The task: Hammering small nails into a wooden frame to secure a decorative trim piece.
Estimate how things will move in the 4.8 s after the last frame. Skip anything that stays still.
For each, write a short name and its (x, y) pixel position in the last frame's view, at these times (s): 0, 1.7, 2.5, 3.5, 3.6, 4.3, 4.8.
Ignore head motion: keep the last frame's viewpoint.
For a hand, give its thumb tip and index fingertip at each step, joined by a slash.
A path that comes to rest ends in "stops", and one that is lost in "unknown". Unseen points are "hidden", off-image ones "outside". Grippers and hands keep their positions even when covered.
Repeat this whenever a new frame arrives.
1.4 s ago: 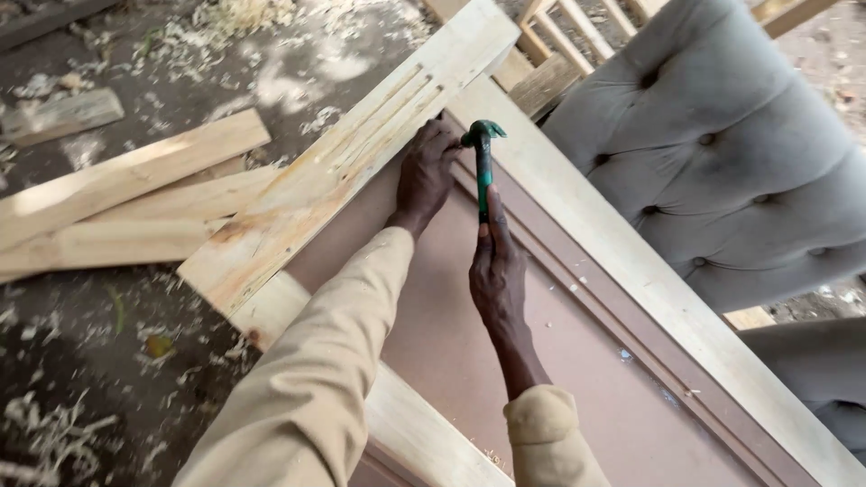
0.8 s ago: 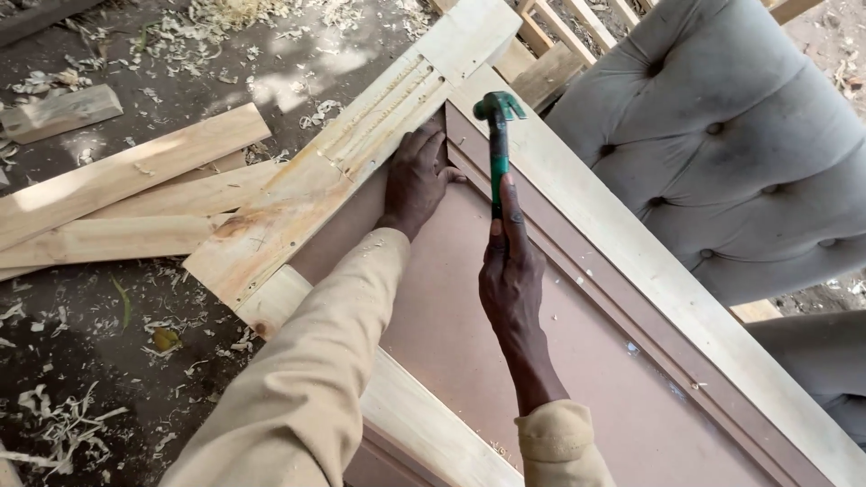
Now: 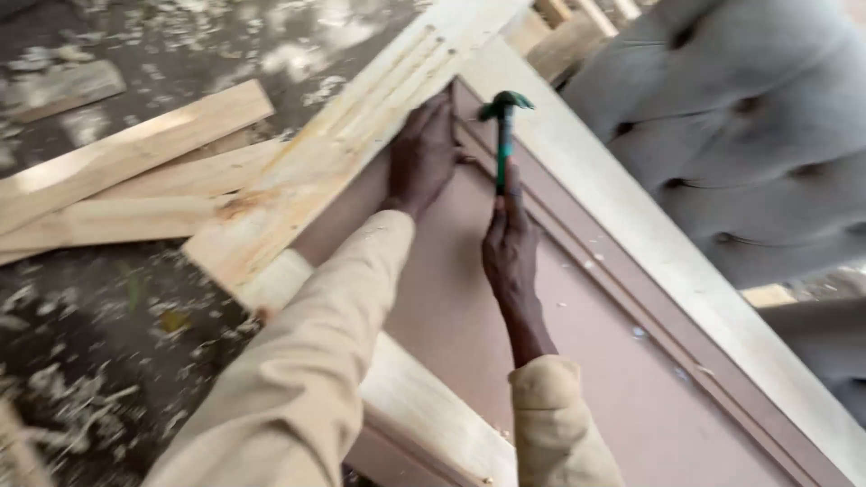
green and black claw hammer: (503, 154) outside outside outside outside outside outside
left hand: (471, 152)/(449, 103) (557, 314)/(559, 311) outside outside outside outside outside
right hand: (502, 212)/(503, 174) outside outside outside outside outside outside

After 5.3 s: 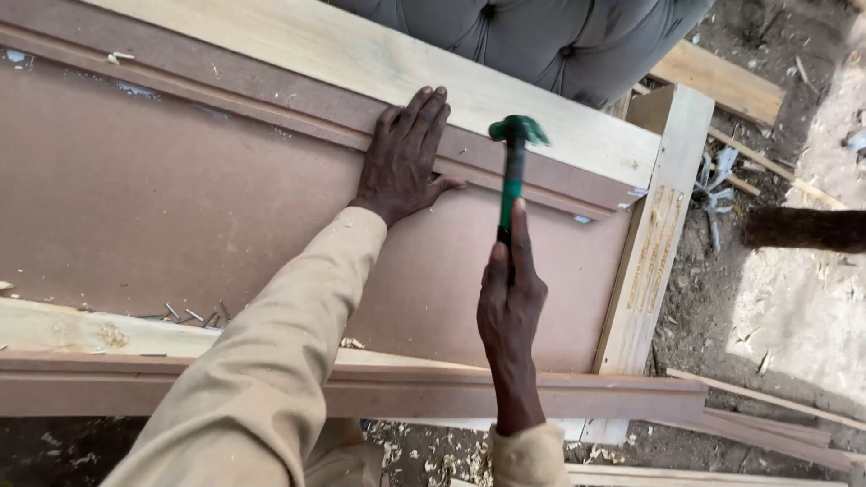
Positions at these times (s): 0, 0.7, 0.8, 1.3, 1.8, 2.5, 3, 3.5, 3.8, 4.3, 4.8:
green and black claw hammer: (513, 189) (528, 203) (482, 193) (525, 212) (577, 259) (601, 282) (611, 284) (619, 283) (621, 283) (618, 278) (661, 259)
small nail: hidden hidden hidden hidden hidden hidden hidden (614, 194) (628, 193) stops
left hand: (468, 180)/(447, 99) (466, 181)/(448, 103) (465, 180)/(446, 103) (462, 178)/(447, 99) (462, 182)/(460, 113) (247, 312)/(257, 311) (345, 307)/(350, 294) (615, 196)/(611, 197) (631, 191)/(629, 190) stops
right hand: (503, 246)/(523, 205) (496, 266)/(519, 227) (489, 264)/(510, 229) (502, 261)/(528, 229) (556, 296)/(584, 274) (586, 311)/(605, 288) (595, 312)/(610, 292) (602, 311)/(618, 290) (599, 309)/(606, 287) (593, 305)/(572, 299) (629, 295)/(653, 274)

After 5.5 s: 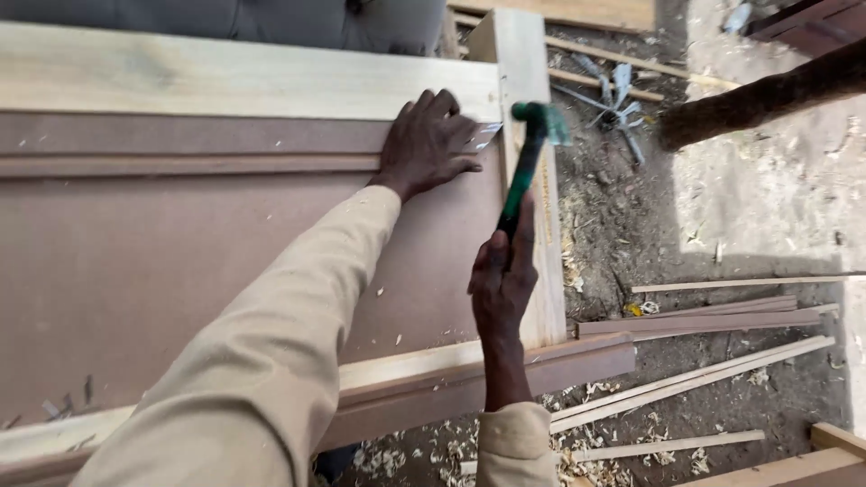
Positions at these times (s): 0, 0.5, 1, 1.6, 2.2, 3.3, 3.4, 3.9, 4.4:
green and black claw hammer: (522, 179) (507, 184) (544, 188) (548, 201) (546, 203) (582, 221) (579, 219) (577, 222) (575, 230)
left hand: (476, 168)/(468, 136) (484, 172)/(456, 87) (484, 165)/(451, 100) (488, 156)/(451, 89) (483, 156)/(447, 90) (443, 156)/(449, 151) (392, 199)/(404, 197) (49, 400)/(57, 382) outside
right hand: (500, 233)/(525, 196) (496, 235)/(515, 200) (508, 242)/(529, 209) (508, 234)/(533, 201) (503, 235)/(527, 202) (560, 247)/(589, 228) (562, 248)/(587, 227) (556, 246)/(586, 228) (553, 249)/(583, 232)

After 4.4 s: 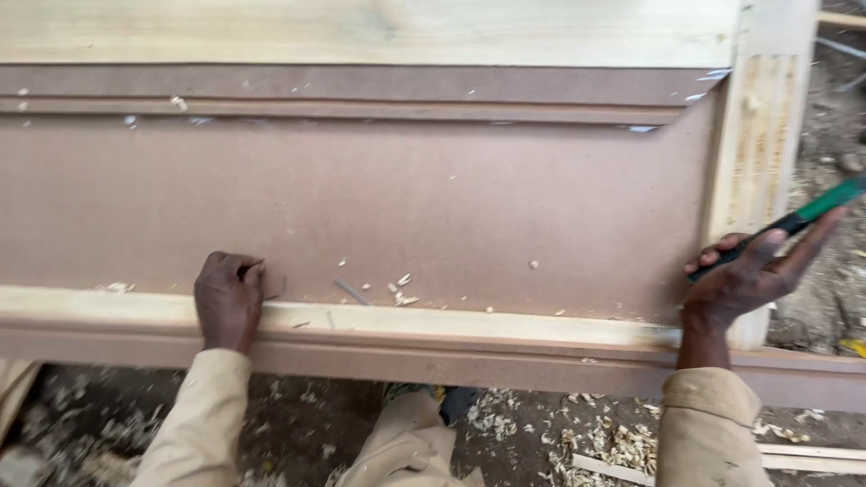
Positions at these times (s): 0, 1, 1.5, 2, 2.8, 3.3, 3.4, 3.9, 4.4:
green and black claw hammer: (820, 207) (828, 189) (675, 142) (621, 124) (631, 109) (600, 120) (654, 129) (606, 149) (649, 203)
small nail: (257, 265) (585, 82) (581, 79) (576, 77) (571, 86) (571, 86) (571, 86) (571, 86) hidden
left hand: (253, 268)/(253, 267) (582, 81)/(583, 82) (576, 78)/(576, 81) (566, 82)/(565, 87) (547, 53)/(563, 43) (546, 54)/(561, 40) (545, 51)/(560, 38) (543, 46)/(557, 34) (423, 207)/(430, 192)
right hand: (778, 228)/(832, 212) (767, 222)/(826, 201) (642, 205)/(682, 164) (600, 192)/(627, 145) (618, 174)/(639, 126) (592, 179)/(612, 132) (608, 189)/(635, 142) (603, 194)/(620, 157) (612, 226)/(616, 214)

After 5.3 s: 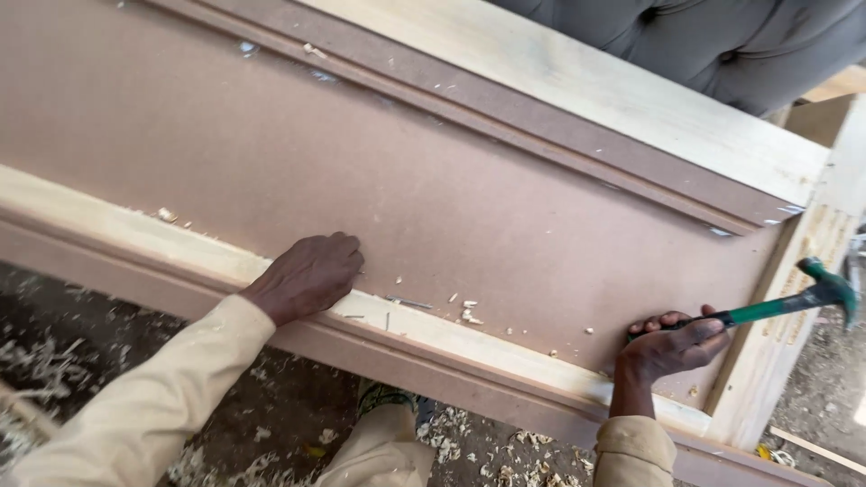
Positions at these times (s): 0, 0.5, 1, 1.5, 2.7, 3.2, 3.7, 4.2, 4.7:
green and black claw hammer: (755, 313) (760, 307) (760, 308) (764, 305) (757, 299) (641, 220) (551, 157) (541, 153) (590, 214)
left hand: (345, 264)/(347, 271) (347, 273)/(344, 279) (301, 287)/(323, 292) (323, 267)/(335, 269) (515, 108)/(516, 106) (511, 102)/(516, 108) (506, 103)/(515, 105) (505, 104)/(511, 109) (476, 105)/(489, 83)
right hand: (722, 323)/(706, 308) (728, 321)/(710, 305) (724, 319)/(706, 307) (724, 318)/(706, 306) (720, 314)/(698, 300) (611, 256)/(601, 260) (543, 205)/(542, 226) (540, 197)/(541, 221) (549, 230)/(544, 235)

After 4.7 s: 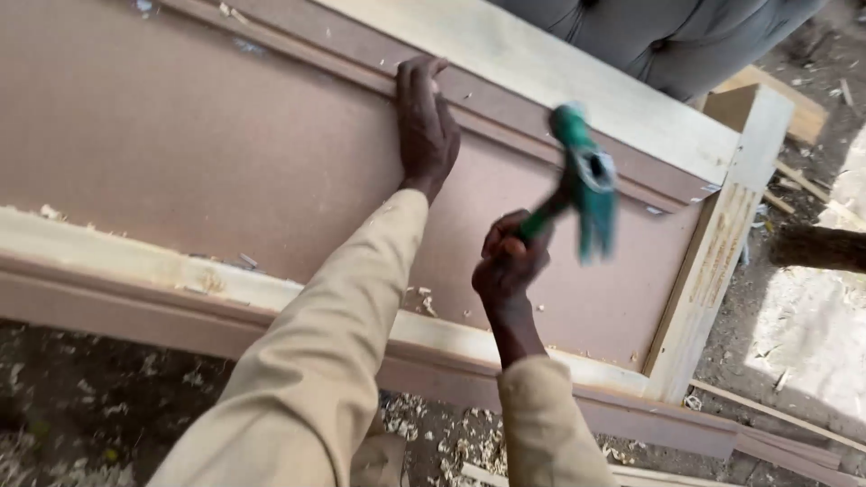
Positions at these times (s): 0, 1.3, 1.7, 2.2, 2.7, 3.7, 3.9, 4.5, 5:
green and black claw hammer: (548, 210) (554, 218) (592, 206) (622, 212) (617, 215) (493, 156) (540, 144) (567, 192) (501, 149)
long steel nail: (375, 292) (375, 292) (375, 292) (422, 265) (467, 87) (450, 102) (449, 103) (466, 98) (461, 105)
left hand: (428, 95)/(442, 73) (424, 105)/(438, 100) (263, 285)/(269, 278) (392, 279)/(395, 266) (442, 91)/(440, 93) (440, 108)/(436, 113) (439, 110)/(435, 115) (442, 119)/(441, 120) (440, 119)/(440, 122)
right hand: (510, 227)/(502, 231) (528, 233)/(544, 263) (558, 230)/(550, 249) (582, 232)/(562, 249) (579, 234)/(567, 252) (492, 199)/(483, 218) (524, 199)/(504, 218) (531, 231)/(508, 250) (501, 196)/(486, 221)

